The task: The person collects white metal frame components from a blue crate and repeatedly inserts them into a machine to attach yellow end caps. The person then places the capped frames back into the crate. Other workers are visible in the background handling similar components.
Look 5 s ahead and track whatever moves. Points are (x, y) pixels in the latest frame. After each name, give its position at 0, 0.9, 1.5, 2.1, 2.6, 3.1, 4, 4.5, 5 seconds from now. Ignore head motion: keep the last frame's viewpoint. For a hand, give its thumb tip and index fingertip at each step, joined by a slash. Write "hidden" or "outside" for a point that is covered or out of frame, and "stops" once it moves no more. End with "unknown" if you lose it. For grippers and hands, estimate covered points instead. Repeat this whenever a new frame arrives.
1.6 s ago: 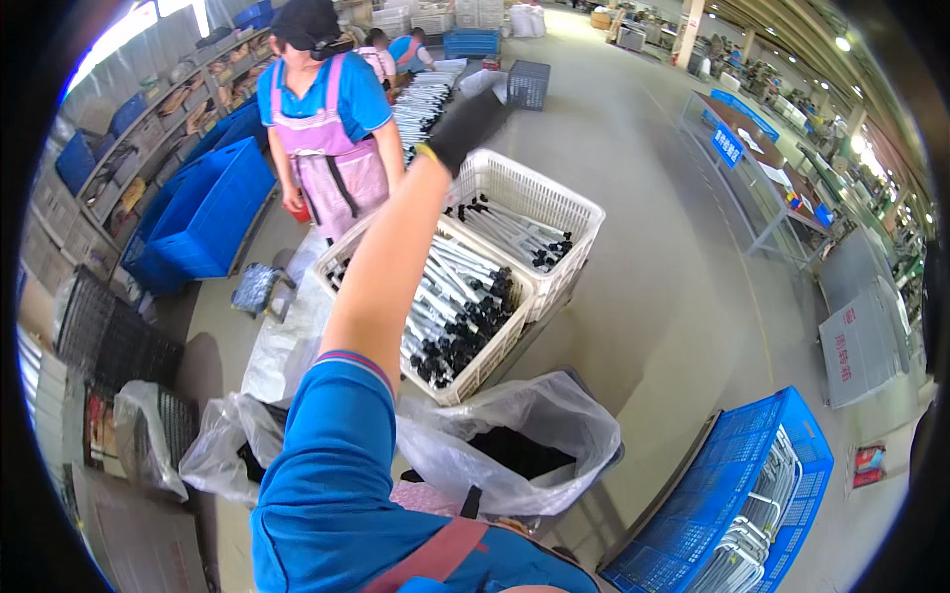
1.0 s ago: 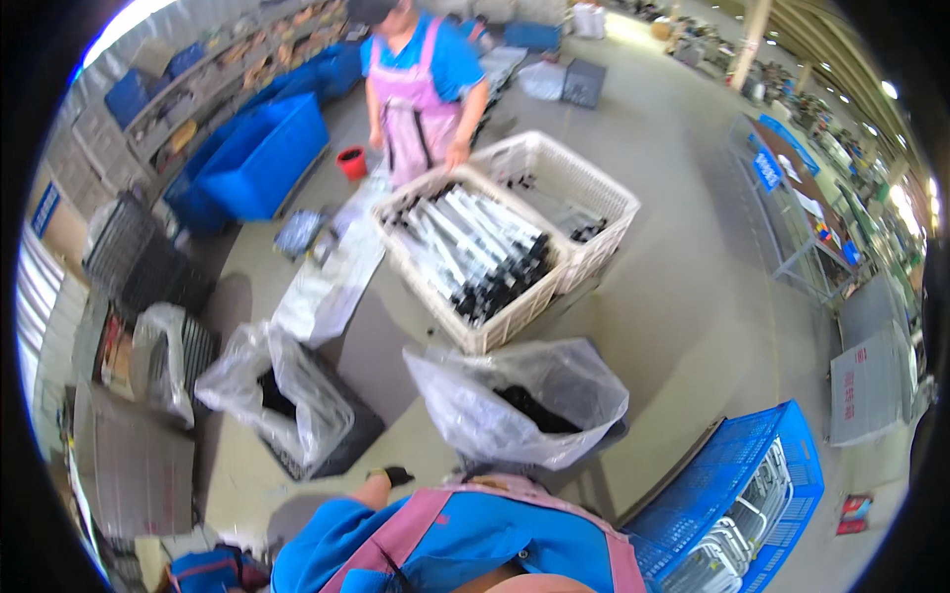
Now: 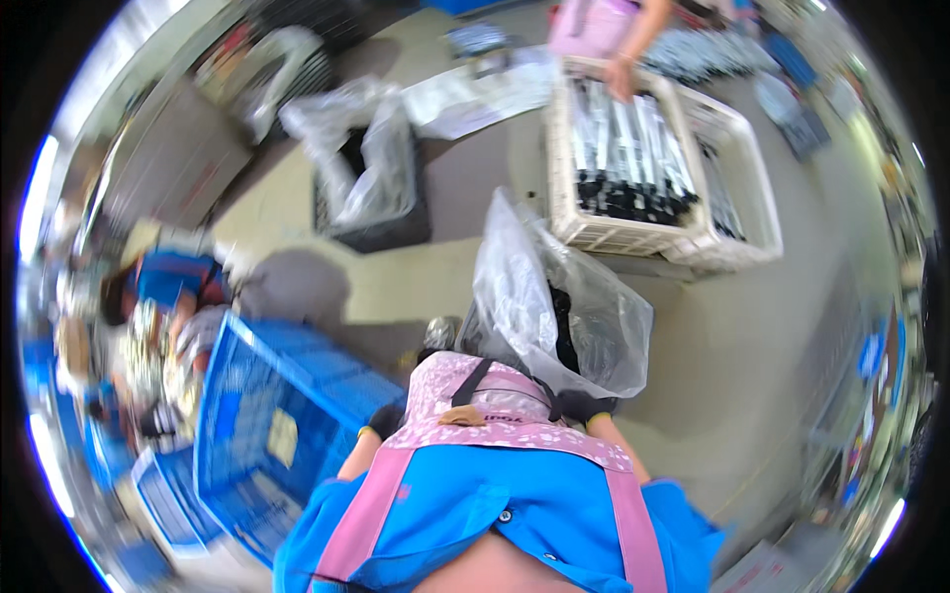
gray crate lined with a clear plastic bag: (557, 311) (544, 325) stops
large empty blue crate with a paper label: (289, 430) (289, 430) (289, 430) (289, 430) (294, 443) (282, 457) (264, 478) (259, 478) (256, 460)
left hand: (398, 416)/(401, 417) (428, 514)/(428, 515) (345, 491)/(351, 493) (356, 520)/(356, 516) (330, 533)/(330, 528) (318, 549)/(308, 539) (294, 586)/(294, 581) (290, 581)/(293, 581) (241, 540)/(244, 540)
right hand: (554, 399)/(559, 399) (529, 393)/(533, 390) (469, 466)/(476, 460) (459, 452)/(464, 442) (450, 528)/(450, 522) (455, 572)/(457, 573) (350, 561)/(353, 555) (286, 555)/(292, 547) (286, 549)/(293, 541)

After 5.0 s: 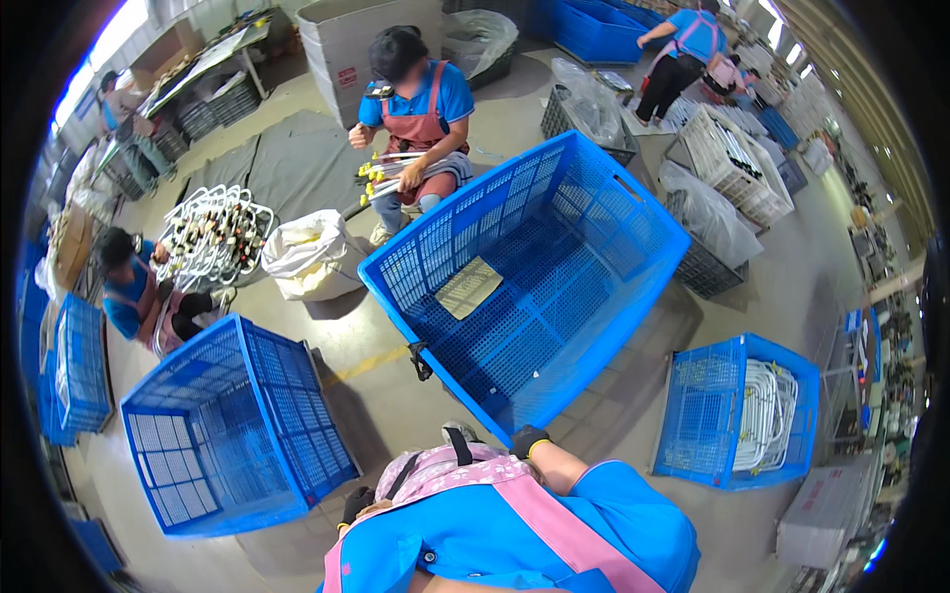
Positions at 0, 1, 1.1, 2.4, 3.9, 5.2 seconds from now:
large empty blue crate with a paper label: (527, 289) (528, 273) (529, 272) (527, 276) (525, 282) (546, 270)
left hand: (370, 488)/(369, 491) (325, 356)/(326, 356) (327, 351)/(328, 351) (325, 277)/(321, 284) (377, 282)/(378, 287) (375, 239)/(376, 245)
right hand: (510, 453)/(514, 443) (475, 368)/(483, 371) (480, 362)/(487, 365) (450, 375)/(450, 376) (487, 395)/(485, 398) (435, 259)/(438, 269)

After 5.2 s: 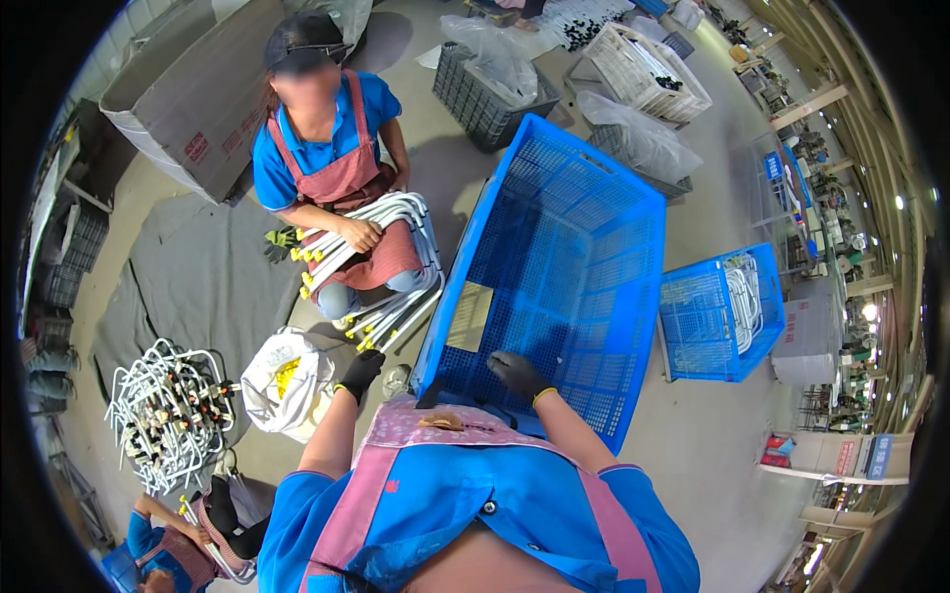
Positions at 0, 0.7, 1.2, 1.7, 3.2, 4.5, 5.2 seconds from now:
bundle of white tube frames with yellow caps: (371, 237) (371, 237) (371, 237) (353, 254) (463, 434) (567, 549) (630, 566)
left hand: (383, 356)/(385, 357) (388, 344)/(389, 344) (397, 346)/(393, 340) (403, 288)/(391, 260) (517, 511)/(450, 436) (621, 571)/(567, 576) (655, 583)/(622, 576)
right hand: (489, 363)/(491, 365) (683, 113)/(676, 118) (489, 330)/(494, 330) (464, 339)/(464, 339) (533, 432)/(466, 407) (605, 515)/(560, 535) (683, 545)/(629, 567)

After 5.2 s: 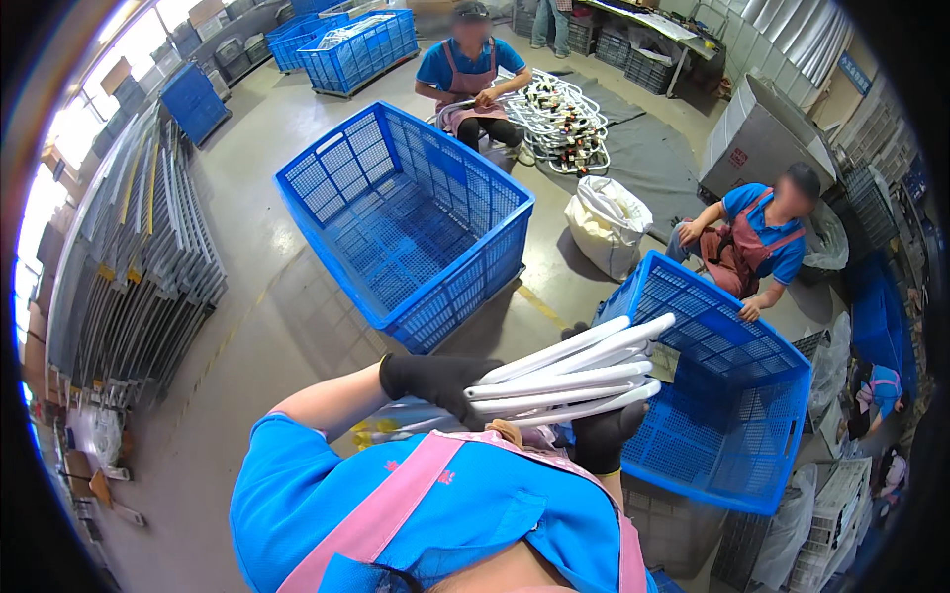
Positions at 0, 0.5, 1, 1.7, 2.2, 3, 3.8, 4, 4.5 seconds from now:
bundle of white tube frames with yellow caps: (552, 382) (432, 426) (440, 482) outside outside hidden hidden outside outside
left hand: (480, 431)/(518, 381) (315, 460)/(363, 432) (309, 493)/(361, 475) outside outside unknown
right hand: (650, 406)/(615, 335) (519, 467)/(503, 389) (506, 573)/(508, 503) outside unknown

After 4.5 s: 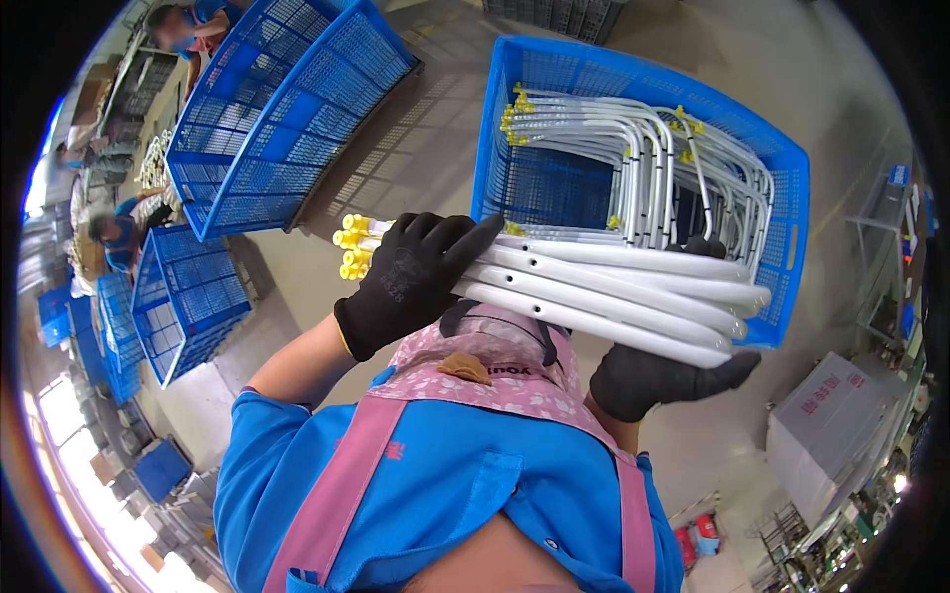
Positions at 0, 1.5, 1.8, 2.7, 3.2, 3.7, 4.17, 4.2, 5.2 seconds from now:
bundle of white tube frames with yellow caps: (586, 286) (603, 187) (603, 187) hidden hidden hidden hidden hidden hidden
blue crate filled with white tube frames: (638, 185) (634, 199) (636, 197) (634, 195) (617, 200) (619, 191) (614, 200) (612, 199) (602, 185)
left hand: (465, 288)/(494, 220) (466, 330)/(442, 306) (466, 277)/(450, 272) (469, 269)/(465, 274) (464, 284)/(456, 290) (476, 306)/(470, 312) (484, 310)/(471, 314) (483, 312)/(469, 315) (460, 104)/(460, 103)
right hand: (751, 351)/(743, 269) (574, 305)/(581, 286) (571, 328)/(576, 309) (617, 318)/(644, 316) (670, 316)/(680, 335) (679, 316)/(688, 331) (609, 308)/(632, 323) (591, 309)/(613, 321) (508, 321)/(513, 335)

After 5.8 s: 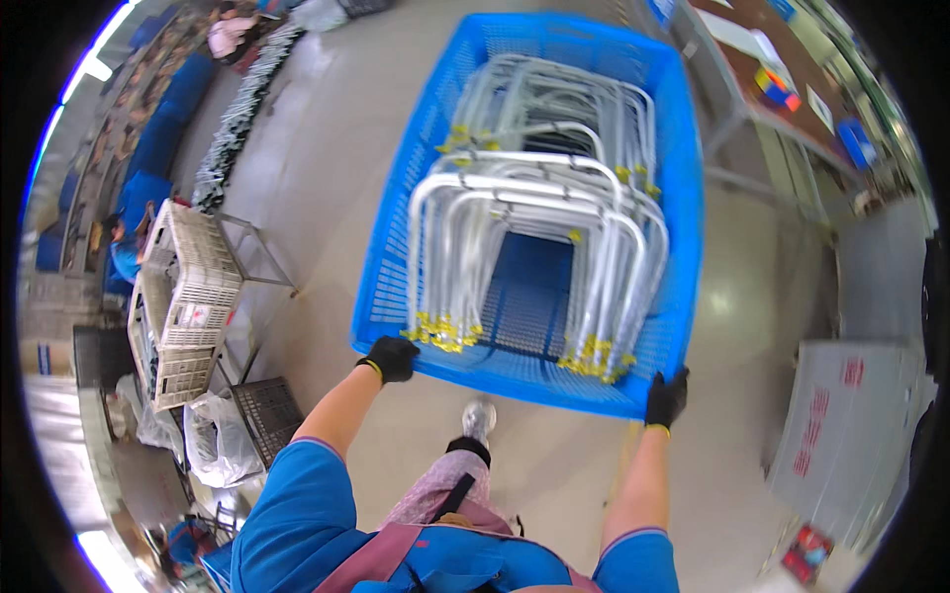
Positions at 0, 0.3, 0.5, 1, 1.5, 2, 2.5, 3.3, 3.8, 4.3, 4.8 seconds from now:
blue crate filled with white tube frames: (534, 219) (521, 220) (516, 213) (520, 210) (524, 165) (516, 81) (520, 82) (525, 86) (514, 89) (512, 97) (512, 103)
left hand: (405, 367)/(413, 358) (406, 365)/(415, 351) (406, 358)/(415, 345) (408, 341)/(415, 333) (401, 296)/(404, 291) (393, 189)/(398, 185) (391, 182)/(395, 177) (392, 179)/(396, 171) (393, 178)/(394, 173) (393, 184)/(395, 178) (392, 187)/(394, 179)
right hand: (659, 374)/(683, 368) (646, 371)/(668, 366) (645, 366)/(664, 362) (638, 359)/(661, 355) (630, 320)/(658, 322) (615, 185)/(636, 183) (620, 174)/(639, 170) (623, 170)/(638, 168) (628, 167)/(641, 165) (631, 173)/(646, 173) (633, 179)/(648, 180)

